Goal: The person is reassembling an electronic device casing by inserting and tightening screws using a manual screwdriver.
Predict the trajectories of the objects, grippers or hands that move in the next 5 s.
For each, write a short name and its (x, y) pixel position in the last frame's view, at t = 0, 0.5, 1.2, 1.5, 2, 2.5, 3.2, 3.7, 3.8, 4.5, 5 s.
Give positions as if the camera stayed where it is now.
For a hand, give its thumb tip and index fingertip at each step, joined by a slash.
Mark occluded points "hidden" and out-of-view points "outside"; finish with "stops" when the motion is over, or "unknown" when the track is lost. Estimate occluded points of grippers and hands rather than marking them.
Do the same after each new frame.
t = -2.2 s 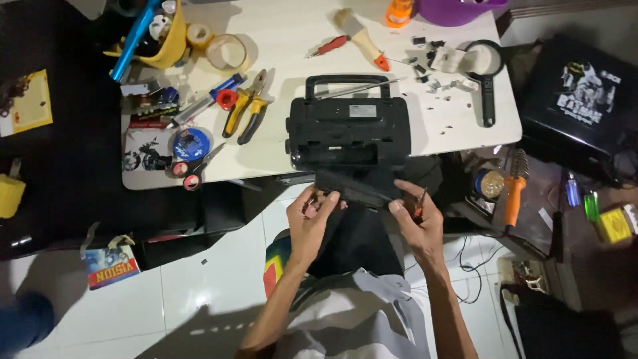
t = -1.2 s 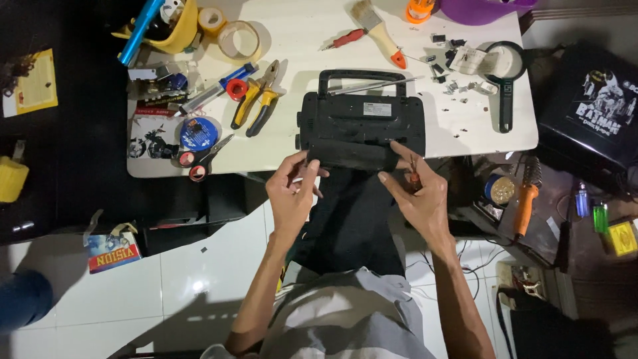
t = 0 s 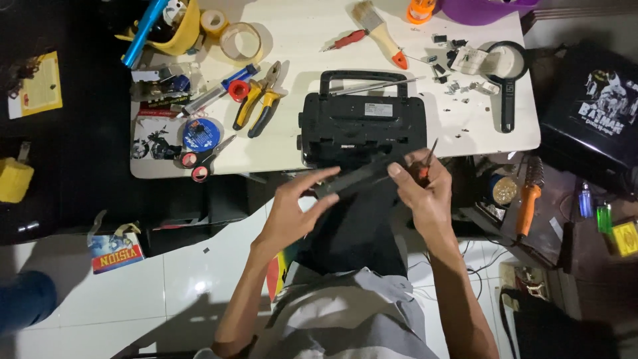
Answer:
black battery cover: (361, 177) (358, 151) stops
small screwdriver with red-brown handle: (426, 168) (421, 147) (411, 146) (413, 148) (412, 149) (408, 142) (404, 138) (403, 140) (403, 140) (400, 147) (404, 148)
left hand: (338, 197)/(339, 169) (321, 133)/(324, 128) (316, 144)/(320, 136) (319, 142)/(321, 133) (327, 158)/(328, 138) (327, 162)/(327, 139) (327, 157)/(329, 140) (327, 158)/(329, 140) (327, 157)/(329, 139) (317, 152)/(315, 147) (317, 151)/(315, 154)
right hand: (393, 166)/(401, 169) (390, 156)/(395, 139) (377, 156)/(389, 150) (384, 156)/(389, 146) (379, 155)/(403, 160) (374, 150)/(394, 151) (381, 147)/(391, 147) (380, 144)/(385, 139) (381, 147)/(385, 140) (375, 166)/(390, 145) (382, 158)/(389, 142)

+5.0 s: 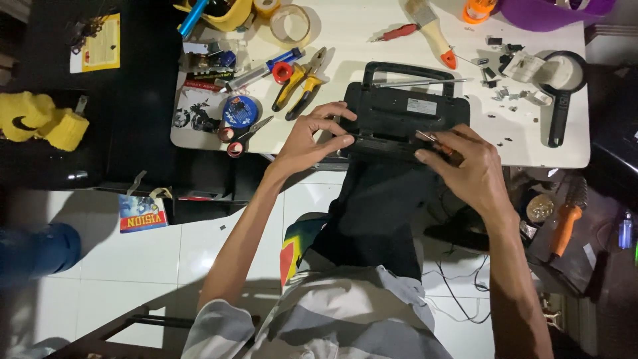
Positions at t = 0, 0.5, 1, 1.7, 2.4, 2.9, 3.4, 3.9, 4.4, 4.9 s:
black battery cover: (392, 150) (393, 144) (389, 149) (391, 147) (390, 146) (390, 146) (392, 134) (391, 145) (386, 145) (385, 147)
small screwdriver with red-brown handle: (443, 148) (442, 137) (447, 142) (444, 139) (435, 136) (436, 139) (447, 122) (445, 134) (439, 136) (438, 140)
left hand: (354, 140)/(351, 143) (355, 136)/(352, 133) (356, 137)/(356, 130) (355, 130)/(355, 130) (356, 131)/(353, 131) (358, 127)/(353, 132) (352, 123)/(352, 129) (357, 138)/(351, 132) (362, 156)/(353, 132) (361, 155)/(355, 133)
right hand: (418, 155)/(428, 140) (419, 140)/(427, 137) (412, 146)/(426, 141) (413, 140)/(425, 139) (405, 150)/(417, 132) (415, 150)/(423, 135) (424, 127)/(427, 120) (419, 137)/(424, 130) (415, 142)/(420, 131) (413, 151)/(421, 138)

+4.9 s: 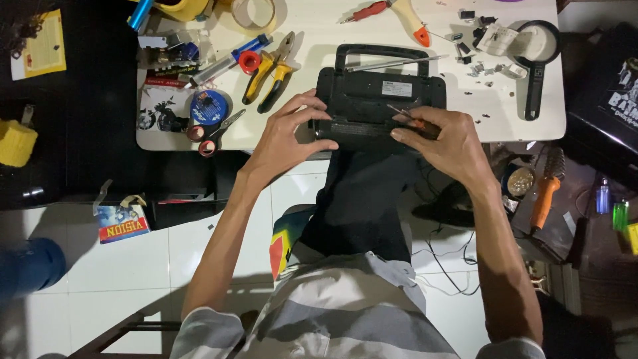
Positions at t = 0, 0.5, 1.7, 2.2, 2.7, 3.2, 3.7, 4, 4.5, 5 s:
black portable radio: (382, 108) (382, 108) (382, 108) (382, 108) (382, 108) (382, 108) (382, 108) (382, 108) (391, 130) (392, 153)
black battery cover: (363, 134) (364, 134) (365, 134) (366, 135) (365, 134) (366, 134) (366, 136) (366, 136) (371, 157) (377, 178)
small screwdriver with red-brown handle: (416, 123) (415, 122) (410, 128) (408, 130) (395, 172) (389, 165) (419, 193) (429, 185) (416, 185) hidden
left hand: (338, 144)/(330, 122) (336, 146)/(335, 116) (334, 149)/(335, 113) (335, 144)/(339, 111) (335, 145)/(341, 120) (341, 144)/(344, 116) (363, 142)/(379, 116) (364, 143)/(386, 125) (385, 165)/(388, 138) (366, 85)/(380, 66)
right hand: (391, 136)/(398, 122) (390, 133)/(397, 120) (384, 145)/(398, 121) (385, 143)/(396, 118) (393, 146)/(391, 122) (386, 151)/(386, 117) (401, 176)/(405, 170) (445, 154)/(414, 153) (419, 155)/(419, 164) (418, 160)/(429, 161)

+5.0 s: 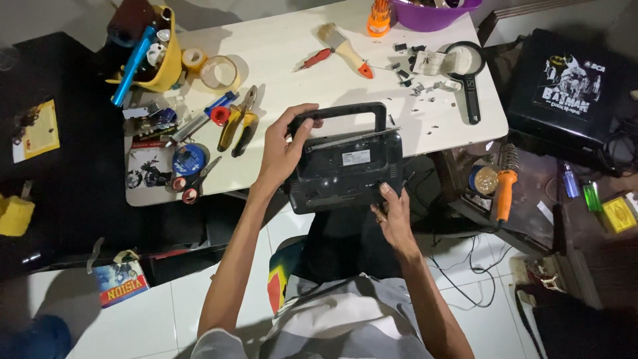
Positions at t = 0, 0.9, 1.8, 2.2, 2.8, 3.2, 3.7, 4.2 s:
left hand: (309, 119)/(318, 102) (305, 121)/(313, 109) (374, 146)/(366, 139) (360, 138)/(355, 135) (340, 135)/(339, 131) (341, 141)/(341, 138) (338, 138)/(339, 133) (333, 126)/(334, 124)
right hand: (377, 175)/(395, 176) (380, 181)/(383, 189) (385, 186)/(382, 184) (379, 182)/(377, 194) (380, 184)/(380, 194) (379, 182)/(381, 194) (379, 181)/(381, 194) (389, 175)/(387, 194)

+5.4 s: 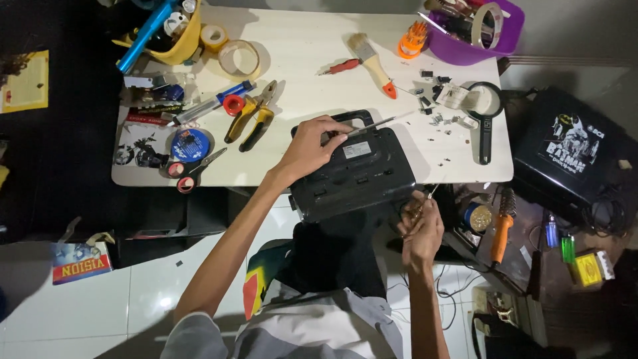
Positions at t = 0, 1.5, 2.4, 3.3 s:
small screwdriver with red-brown handle: (422, 206) hidden (427, 156) (427, 156)
yellow and black pliers: (254, 115) (254, 115) (257, 108) (274, 78)
left hand: (345, 133)/(353, 127) (353, 134)/(356, 132) (328, 134)/(333, 131) (336, 127)/(344, 108)
right hand: (428, 203)/(414, 191) (407, 112)/(400, 107) (237, 109)/(271, 86) (257, 73)/(265, 88)

